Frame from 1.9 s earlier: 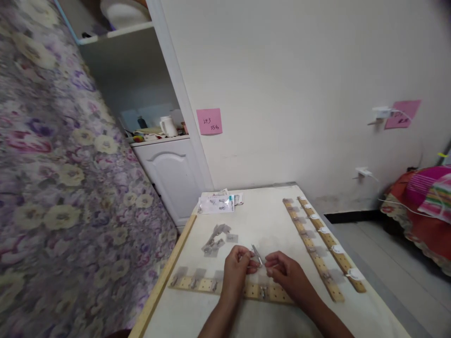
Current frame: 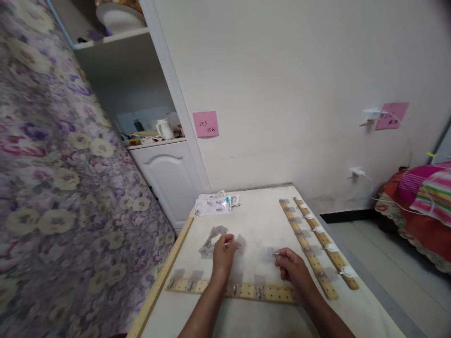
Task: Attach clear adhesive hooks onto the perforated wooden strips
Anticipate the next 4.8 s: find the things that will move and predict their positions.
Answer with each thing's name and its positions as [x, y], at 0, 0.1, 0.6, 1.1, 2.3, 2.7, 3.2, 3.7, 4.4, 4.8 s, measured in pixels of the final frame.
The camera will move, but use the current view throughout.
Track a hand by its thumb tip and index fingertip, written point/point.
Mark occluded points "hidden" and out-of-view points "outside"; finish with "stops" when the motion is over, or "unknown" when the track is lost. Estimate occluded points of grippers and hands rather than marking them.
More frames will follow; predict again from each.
clear adhesive hook: [271, 253] [270, 254] [267, 258] [273, 268] [275, 273] [286, 284] [291, 290] [293, 292] [303, 303] [296, 303]
clear adhesive hook: [239, 243] [238, 251] [234, 255] stops
left hand: [236, 243]/[233, 238] [237, 246]/[236, 241] [259, 260]/[259, 264] [266, 269]/[265, 271] [270, 278]/[270, 285] [285, 301]/[283, 309] [291, 308]/[287, 317] [292, 307]/[289, 313] [286, 313]/[288, 317] [281, 294]/[283, 304]
right hand: [276, 257]/[277, 258] [276, 257]/[277, 259] [269, 267]/[272, 266] [277, 258]/[277, 262] [279, 261]/[281, 270] [284, 264]/[284, 270] [289, 275]/[291, 276] [298, 286]/[291, 279] [291, 284]/[289, 285] [288, 292]/[288, 292]

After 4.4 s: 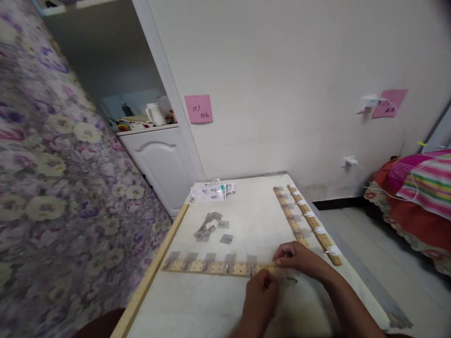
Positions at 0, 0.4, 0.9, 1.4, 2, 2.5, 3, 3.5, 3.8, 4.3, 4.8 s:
clear adhesive hook: [288, 278] [282, 278] [280, 272] [278, 270] stops
left hand: [273, 287]/[275, 291] [269, 271]/[270, 279] [279, 289]/[283, 297] [280, 283]/[281, 284] [279, 278]/[281, 283] stops

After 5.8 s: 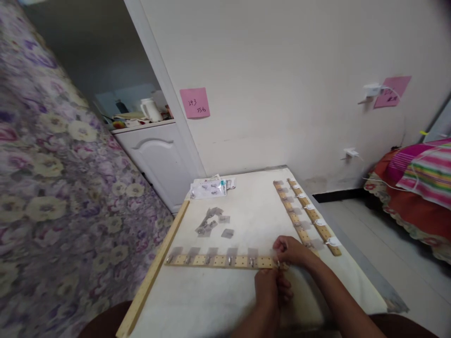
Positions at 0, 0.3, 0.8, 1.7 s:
right hand: [278, 262]/[275, 252] [278, 260]/[276, 251] [278, 261]/[276, 251] [267, 242]/[267, 241]

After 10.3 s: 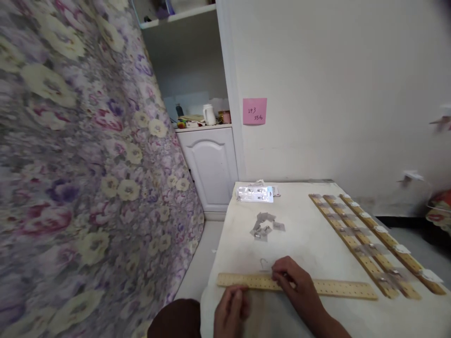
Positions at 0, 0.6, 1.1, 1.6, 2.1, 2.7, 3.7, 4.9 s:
clear adhesive hook: [266, 266] [259, 296] [261, 298] [239, 292] [221, 285] [222, 285] [222, 285] [223, 278]
left hand: [238, 289]/[243, 292] [253, 292]/[254, 305] [256, 299]/[258, 313] [234, 294]/[236, 309] [222, 286]/[224, 299] [220, 288]/[223, 297] [221, 288]/[223, 297] [215, 290]/[219, 303]
right hand: [277, 274]/[275, 277] [279, 302]/[270, 304] [270, 298]/[269, 296] [242, 279]/[237, 276] [226, 272]/[222, 272] [225, 272]/[222, 272] [224, 280]/[223, 271] [272, 239]/[270, 242]

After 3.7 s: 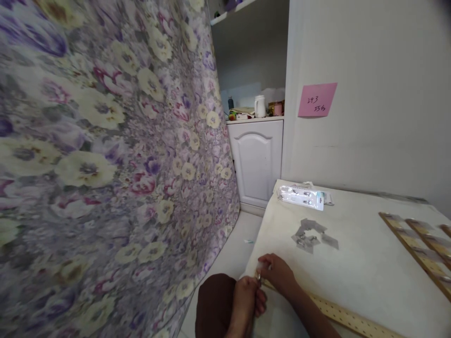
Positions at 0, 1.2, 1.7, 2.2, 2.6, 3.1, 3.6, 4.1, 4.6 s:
clear adhesive hook: hidden [314, 244] [310, 236] [312, 247] [303, 282] [298, 302] [296, 305] [292, 302] [292, 302]
right hand: [261, 271]/[260, 261] [320, 248]/[316, 250] [316, 237]/[313, 237] [321, 253]/[318, 254] [312, 284]/[308, 286] [308, 303]/[303, 309] [309, 304]/[300, 303] [303, 297]/[295, 289] [300, 292]/[295, 292]

